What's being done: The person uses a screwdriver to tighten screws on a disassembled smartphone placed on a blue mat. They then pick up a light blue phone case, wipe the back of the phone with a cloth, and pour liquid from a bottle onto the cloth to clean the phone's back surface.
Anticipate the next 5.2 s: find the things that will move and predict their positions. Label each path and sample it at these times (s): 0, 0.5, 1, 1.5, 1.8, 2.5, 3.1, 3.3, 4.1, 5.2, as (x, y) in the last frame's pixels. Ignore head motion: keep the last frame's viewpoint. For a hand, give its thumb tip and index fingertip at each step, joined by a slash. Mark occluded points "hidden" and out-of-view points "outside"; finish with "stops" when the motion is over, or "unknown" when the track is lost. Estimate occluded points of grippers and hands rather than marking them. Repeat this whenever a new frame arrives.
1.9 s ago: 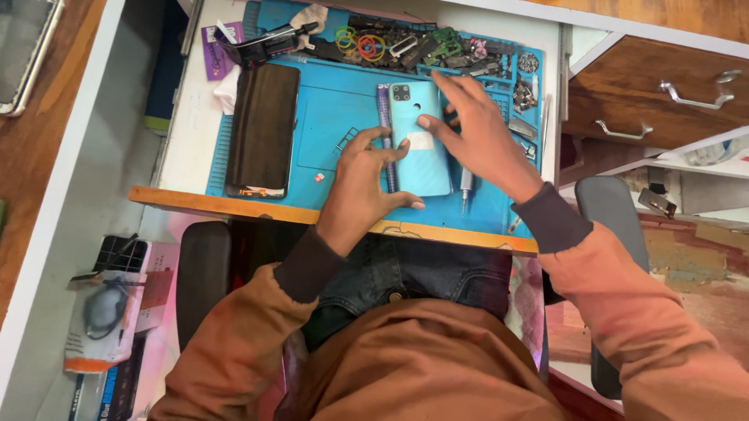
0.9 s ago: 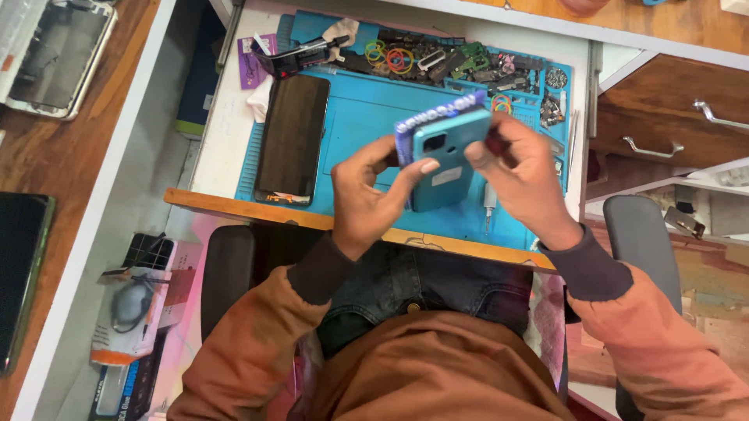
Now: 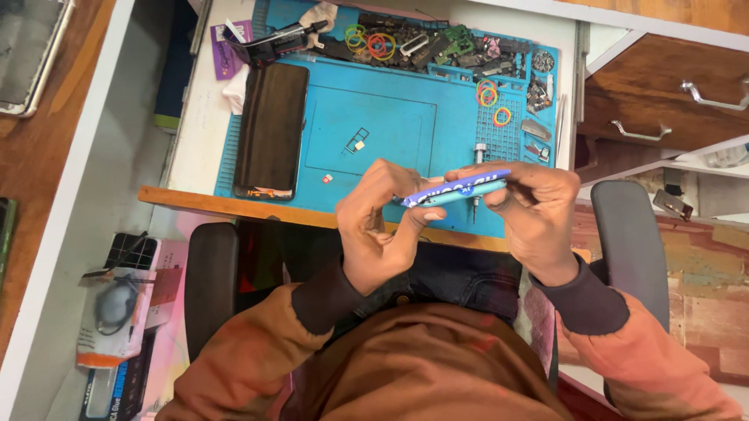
light blue smartphone: (461, 194) (455, 175) (448, 162) (434, 162) (395, 161) (394, 187) (396, 211) (403, 226) (439, 225) (424, 185)
purple screen packaging sleeve: (454, 186) (447, 155) (441, 125) (427, 118) (380, 140) (386, 171) (393, 191) (402, 204) (439, 207) (410, 193)
left hand: (443, 204)/(423, 199) (428, 183)/(426, 171) (421, 178)/(419, 163) (419, 178)/(412, 143) (401, 174)/(391, 156) (399, 180)/(391, 165) (396, 194)/(413, 176) (402, 199)/(413, 181) (405, 205)/(424, 180) (383, 192)/(364, 165)
right hand: (484, 192)/(470, 176) (477, 174)/(479, 176) (466, 170)/(460, 164) (455, 185)/(453, 170) (453, 190)/(455, 163) (452, 191)/(451, 159) (454, 197)/(451, 176) (455, 204)/(450, 180) (477, 204)/(460, 190) (514, 194)/(436, 181)

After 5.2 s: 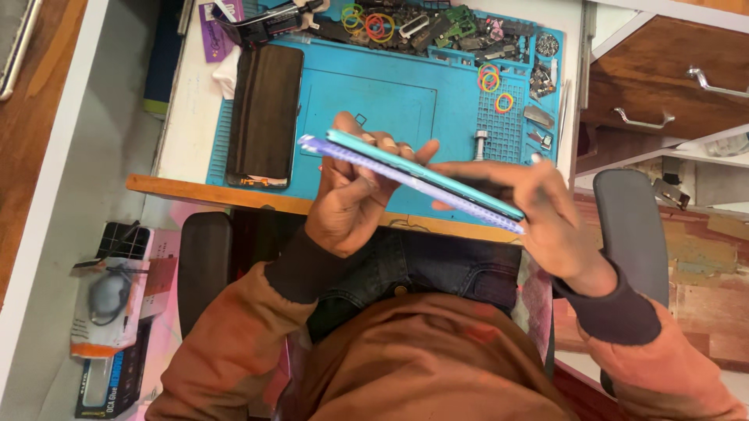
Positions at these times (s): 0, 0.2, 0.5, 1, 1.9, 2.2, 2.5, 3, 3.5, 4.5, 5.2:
light blue smartphone: (424, 174) (409, 178) (409, 197) (406, 179) (405, 184) (408, 194) (411, 197) (412, 196) (422, 207) (443, 216) (453, 244)
purple screen packaging sleeve: (410, 182) (397, 193) (395, 213) (402, 195) (400, 202) (402, 221) (404, 230) (404, 223) (416, 234) (444, 263) (451, 272)
left hand: (381, 181)/(362, 153) (365, 180)/(345, 154) (353, 183)/(350, 161) (378, 184)/(359, 156) (400, 197)/(385, 171) (423, 204)/(396, 181) (423, 206)/(399, 179) (429, 211)/(402, 183) (419, 223)/(390, 190) (432, 247)/(427, 192) (403, 270)/(431, 229)
right hand: (518, 184)/(436, 169) (477, 256)/(468, 167) (452, 232)/(466, 190) (454, 208)/(462, 168) (449, 214)/(462, 166) (452, 212)/(461, 170) (454, 219)/(453, 163) (443, 210)/(457, 160) (446, 213)/(471, 173) (510, 281)/(482, 258) (513, 289)/(531, 263)

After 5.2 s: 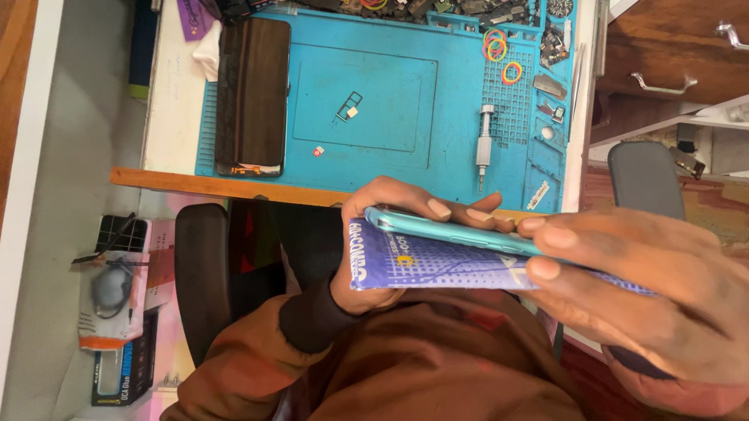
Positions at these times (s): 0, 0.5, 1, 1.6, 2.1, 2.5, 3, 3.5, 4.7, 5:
light blue smartphone: (459, 234) (435, 220) (435, 236) (445, 243) (418, 181) (443, 180) (481, 149) (482, 255) (429, 266) (421, 176)
purple screen packaging sleeve: (456, 264) (442, 248) (432, 273) (431, 313) (480, 179) (498, 165) (554, 158) (504, 223) (469, 186) (593, 117)
left hand: (404, 265)/(434, 218) (418, 246)/(428, 204) (431, 250)/(422, 207) (442, 264)/(429, 224) (409, 233)/(386, 240) (420, 228)/(399, 232) (382, 163)/(378, 97) (455, 250)/(467, 221) (375, 130)/(452, 110) (362, 128)/(439, 114)
right hand: (523, 279)/(544, 254) (493, 239)/(513, 206) (487, 264)/(507, 230) (491, 248)/(485, 231) (516, 190)/(482, 199) (488, 200)/(463, 199) (479, 196)/(490, 184) (461, 227)/(479, 172) (484, 187)/(465, 168) (595, 169)/(576, 117)

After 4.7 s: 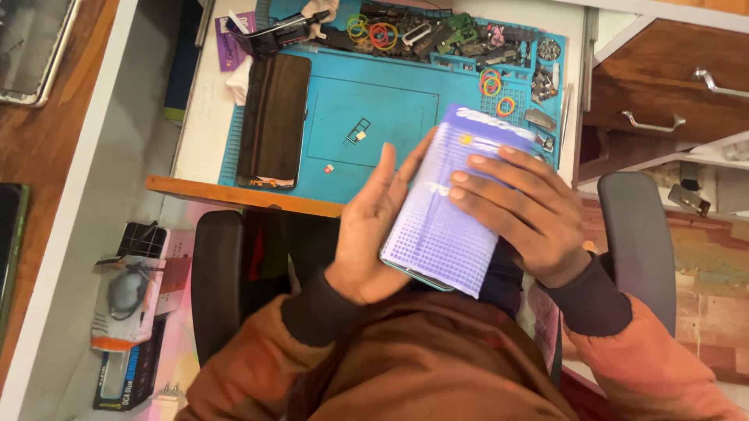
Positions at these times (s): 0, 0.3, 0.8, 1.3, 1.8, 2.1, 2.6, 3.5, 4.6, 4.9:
light blue smartphone: (424, 276) (419, 194) (424, 202) (435, 218) (425, 195) (381, 162) (357, 158) (351, 160) stops
purple screen packaging sleeve: (460, 201) (564, 140) (429, 151) stops
clear printed screen film: hidden (417, 193) (419, 201) (434, 217) (415, 222) (384, 240) (438, 272) (437, 148) stops
left hand: (379, 150)/(448, 136) (367, 148)/(437, 139) (376, 174)/(434, 146) (418, 192)/(454, 164) (383, 170)/(425, 152) (334, 142)/(408, 137) (308, 130)/(392, 130) (301, 135)/(366, 118) stops
right hand: (475, 203)/(458, 186) (570, 187)/(551, 141) (493, 151)/(510, 102) (480, 173)/(490, 162) (435, 221)/(438, 214) (410, 289)/(406, 282) (505, 297)/(540, 276) (441, 86)/(448, 81) (434, 89)/(439, 82) (435, 90)/(440, 83)

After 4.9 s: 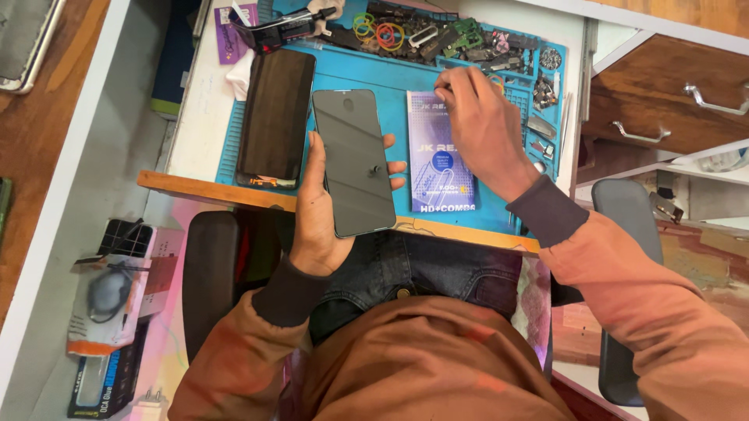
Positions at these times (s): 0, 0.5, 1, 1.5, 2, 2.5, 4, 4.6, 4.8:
light blue smartphone: (355, 163) (355, 163) (356, 161) (353, 162) (299, 135) (299, 137) (399, 142) (396, 156) (400, 159)
purple screen packaging sleeve: (441, 152) (441, 152) (441, 152) (441, 152) (436, 156) (694, 116) hidden hidden hidden
clear printed screen film: (441, 152) (442, 153) (437, 161) (437, 161) (436, 156) (697, 115) hidden hidden hidden
left hand: (308, 134)/(371, 121) (307, 135)/(369, 123) (307, 136)/(371, 121) (307, 134)/(367, 118) (229, 118)/(304, 88) (236, 120)/(303, 91) (397, 122)/(408, 109) (390, 134)/(406, 118) (392, 137)/(407, 121)
right hand: (439, 94)/(444, 87) (438, 99)/(439, 81) (410, 147)/(414, 91) (438, 113)/(450, 59) (430, 165)/(479, 102) (660, 114)/(675, 107) (517, 144)/(529, 112) (370, 34)/outside (346, 3)/outside

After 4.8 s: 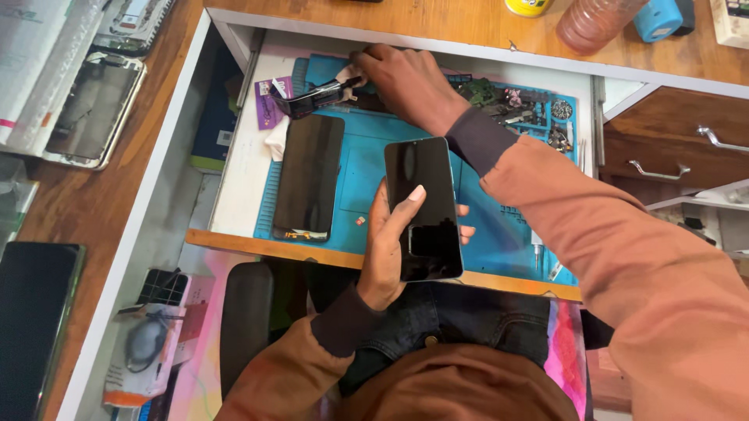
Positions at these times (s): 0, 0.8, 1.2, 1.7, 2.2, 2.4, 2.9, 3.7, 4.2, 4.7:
small white cleaning cloth: (350, 77) (457, 170) (433, 176) (466, 191) (464, 206) (467, 214) (471, 217) (468, 207) (468, 200) (462, 208)
left hand: (416, 189)/(429, 172) (419, 181)/(434, 172) (437, 199)/(438, 195) (448, 209)/(431, 211) (439, 197)/(444, 184) (445, 206)/(450, 210) (444, 208)/(443, 211) (447, 206)/(464, 210) (450, 210)/(447, 211) (455, 220)/(452, 218)
right hand: (369, 71)/(341, 52) (479, 170)/(474, 170) (471, 204)/(465, 178) (480, 187)/(464, 181) (476, 197)/(459, 168) (475, 199)/(455, 174) (493, 214)/(462, 186) (476, 186)/(453, 172) (485, 188)/(463, 170) (480, 202)/(457, 183)

